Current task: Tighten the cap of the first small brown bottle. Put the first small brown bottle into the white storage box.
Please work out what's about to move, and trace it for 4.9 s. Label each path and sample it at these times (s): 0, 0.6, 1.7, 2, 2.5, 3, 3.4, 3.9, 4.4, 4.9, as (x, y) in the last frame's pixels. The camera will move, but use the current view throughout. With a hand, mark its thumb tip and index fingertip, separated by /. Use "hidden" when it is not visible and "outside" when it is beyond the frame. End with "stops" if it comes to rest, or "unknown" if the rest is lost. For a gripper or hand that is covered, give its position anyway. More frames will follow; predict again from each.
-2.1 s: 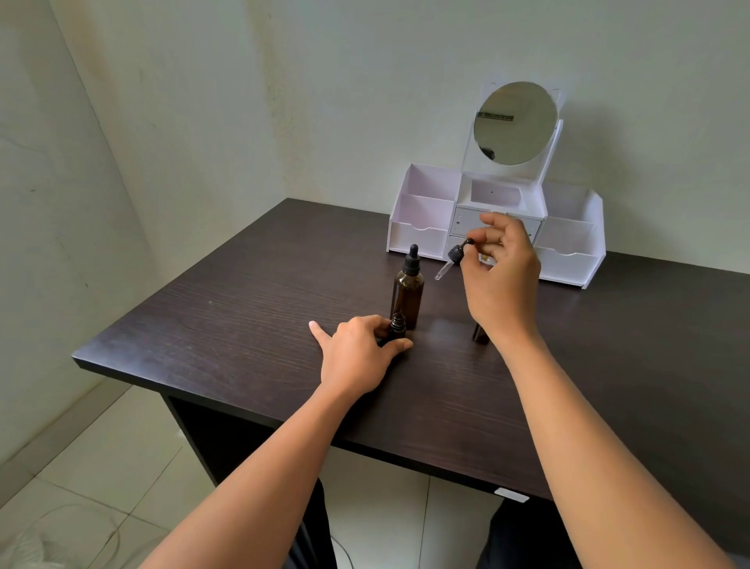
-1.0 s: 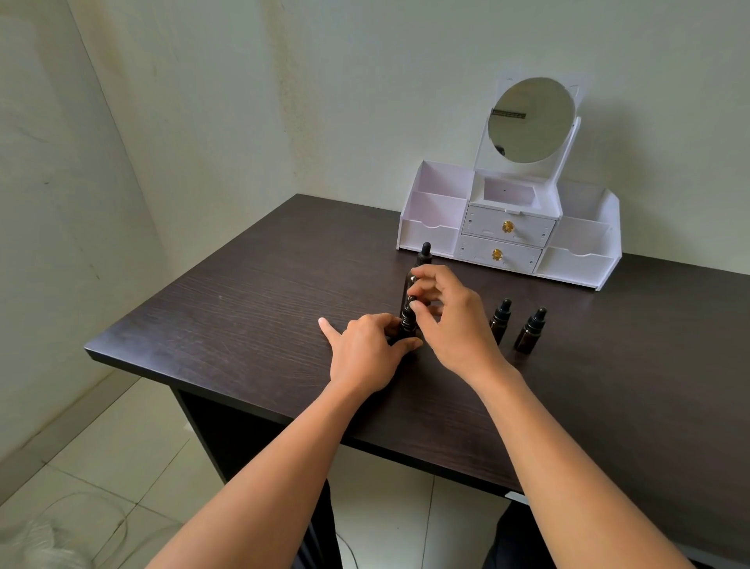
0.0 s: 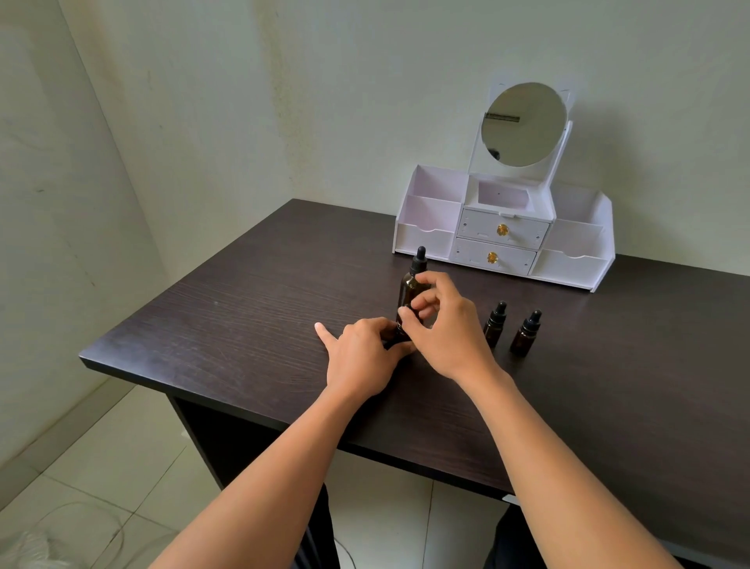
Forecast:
small brown glass bottle: (396, 337) (395, 336) (394, 338) (394, 338) (395, 337) (393, 336) (424, 324) (544, 220) (552, 187) (536, 198)
small black dropper cap: (403, 318) (405, 317) (403, 318) (403, 318) (404, 317) (403, 318) (432, 299) (555, 197) (558, 169) (540, 182)
left hand: (408, 332)/(398, 326) (407, 332)/(398, 328) (409, 333)/(398, 330) (407, 331)/(398, 329) (409, 331)/(397, 327) (408, 333)/(398, 328) (423, 333)/(392, 316) (438, 304)/(406, 296) stops
right hand: (401, 308)/(415, 275) (401, 316)/(402, 277) (396, 316)/(405, 300) (397, 321)/(400, 290) (401, 320)/(412, 303) (398, 320)/(407, 299) (426, 300)/(429, 288) (558, 186)/(558, 178) (567, 160)/(560, 152) (543, 173)/(539, 168)

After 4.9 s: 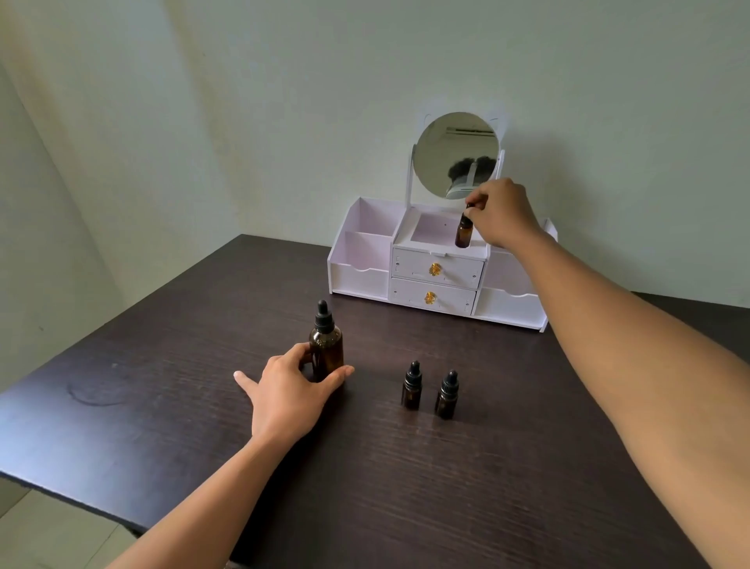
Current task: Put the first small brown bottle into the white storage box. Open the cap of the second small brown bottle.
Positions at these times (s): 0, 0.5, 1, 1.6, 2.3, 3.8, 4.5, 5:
small black dropper cap: (468, 218) (464, 230) (462, 236) stops
small brown glass bottle: (411, 395) (411, 395) (411, 395) (411, 395) (336, 395) (317, 392) stops
small black dropper cap: (414, 374) (414, 374) (414, 374) (414, 374) (335, 371) (299, 385) (296, 381) (355, 353)
left hand: (347, 358)/(321, 346) (348, 358)/(322, 347) (347, 360)/(322, 348) (342, 370)/(323, 359) (345, 413)/(312, 379) (326, 395)/(320, 386) stops
right hand: (471, 208)/(469, 202) (474, 233)/(467, 235) (464, 211)/(467, 205) (398, 369)/(406, 347) (320, 364)/(333, 353) (309, 370)/(299, 364) (308, 356)/(301, 352) (369, 353)/(367, 347)

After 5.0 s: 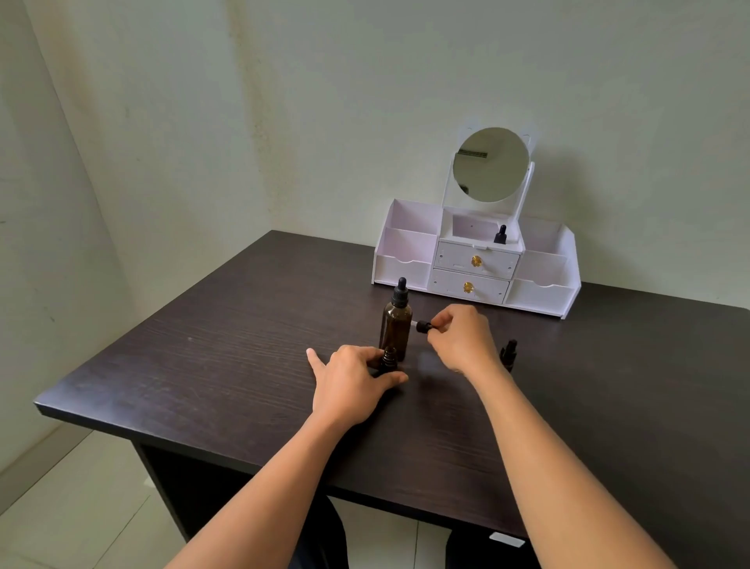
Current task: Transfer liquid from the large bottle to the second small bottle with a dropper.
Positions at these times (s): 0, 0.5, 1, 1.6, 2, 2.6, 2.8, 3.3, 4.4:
small black dropper cap: (424, 326) (412, 341) stops
right hand: (433, 328)/(430, 323) (418, 338)/(417, 332) (401, 279)/(402, 280) (398, 276)/(405, 275) (398, 280)/(401, 280) stops

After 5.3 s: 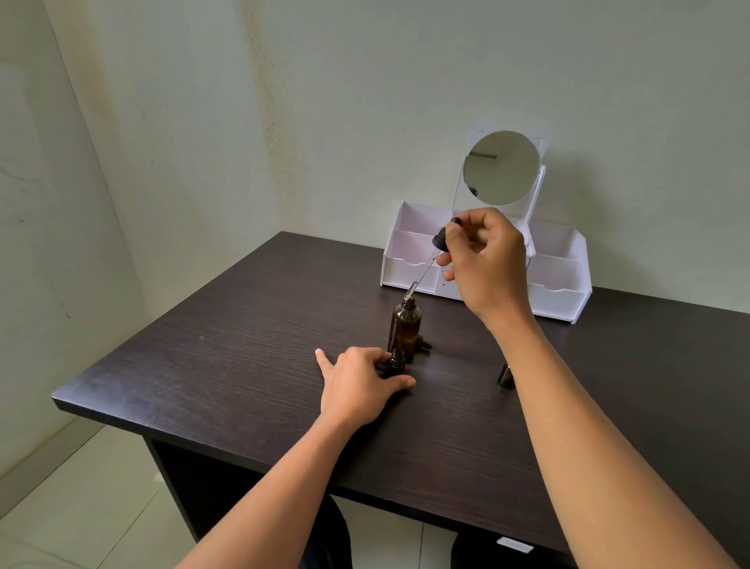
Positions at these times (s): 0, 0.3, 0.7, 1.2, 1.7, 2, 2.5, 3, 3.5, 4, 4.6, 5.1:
large black-topped glass dropper: (443, 241) (436, 274) (427, 292) (422, 297) (422, 302) (420, 303) (418, 304) (445, 257) (425, 258) (414, 278) (411, 283) (410, 294)
right hand: (453, 224)/(454, 224) (444, 259)/(446, 258) (433, 277)/(436, 275) (426, 283)/(429, 282) (426, 287)/(426, 290) (424, 291)/(425, 289) (412, 296)/(421, 291) (450, 246)/(456, 246) (427, 247)/(431, 243) (415, 267)/(416, 268) (411, 271)/(413, 272) (409, 277)/(412, 277)

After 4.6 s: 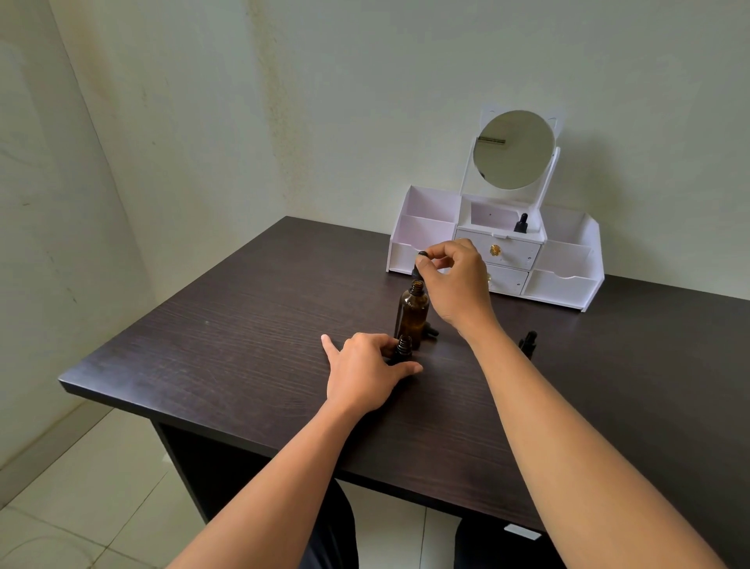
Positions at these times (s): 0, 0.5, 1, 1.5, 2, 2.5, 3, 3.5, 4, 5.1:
large black-topped glass dropper: (420, 269) (417, 280) (417, 282) (419, 280) (458, 222) (460, 266) (447, 290) (442, 294) (440, 297) (436, 298)
right hand: (419, 256)/(421, 257) (417, 263)/(420, 263) (413, 268)/(418, 268) (418, 264)/(421, 262) (462, 206)/(463, 206) (469, 252)/(469, 256) (453, 279)/(453, 281) (446, 282)/(447, 284) (446, 282)/(447, 287) (427, 290)/(438, 290)

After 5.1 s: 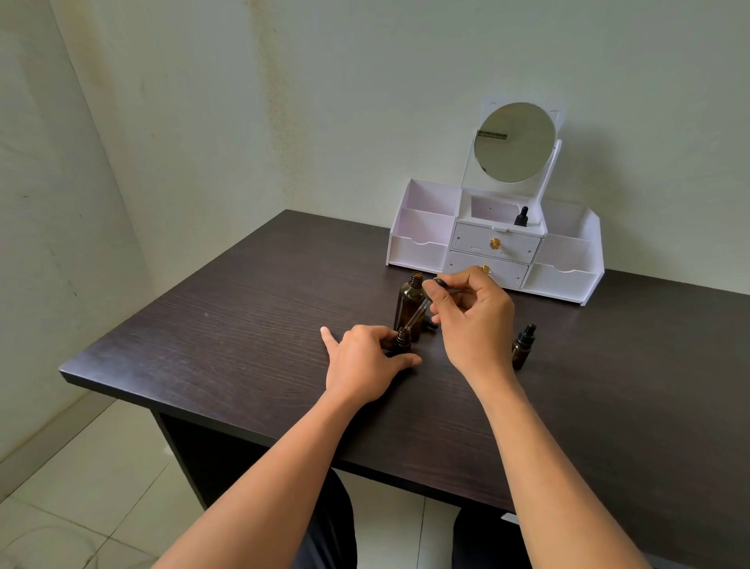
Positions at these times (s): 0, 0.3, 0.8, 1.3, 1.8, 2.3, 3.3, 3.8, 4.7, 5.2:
large black-topped glass dropper: (435, 290) (433, 292) (449, 268) (453, 232) (426, 248) (420, 254) (417, 276) (416, 276) (450, 217) (460, 257)
right hand: (426, 281)/(437, 281) (426, 281)/(437, 280) (442, 260)/(456, 252) (451, 224)/(462, 217) (431, 237)/(429, 233) (425, 241)/(424, 237) (419, 260)/(417, 262) (416, 264)/(418, 262) (458, 202)/(457, 201) (470, 243)/(469, 242)

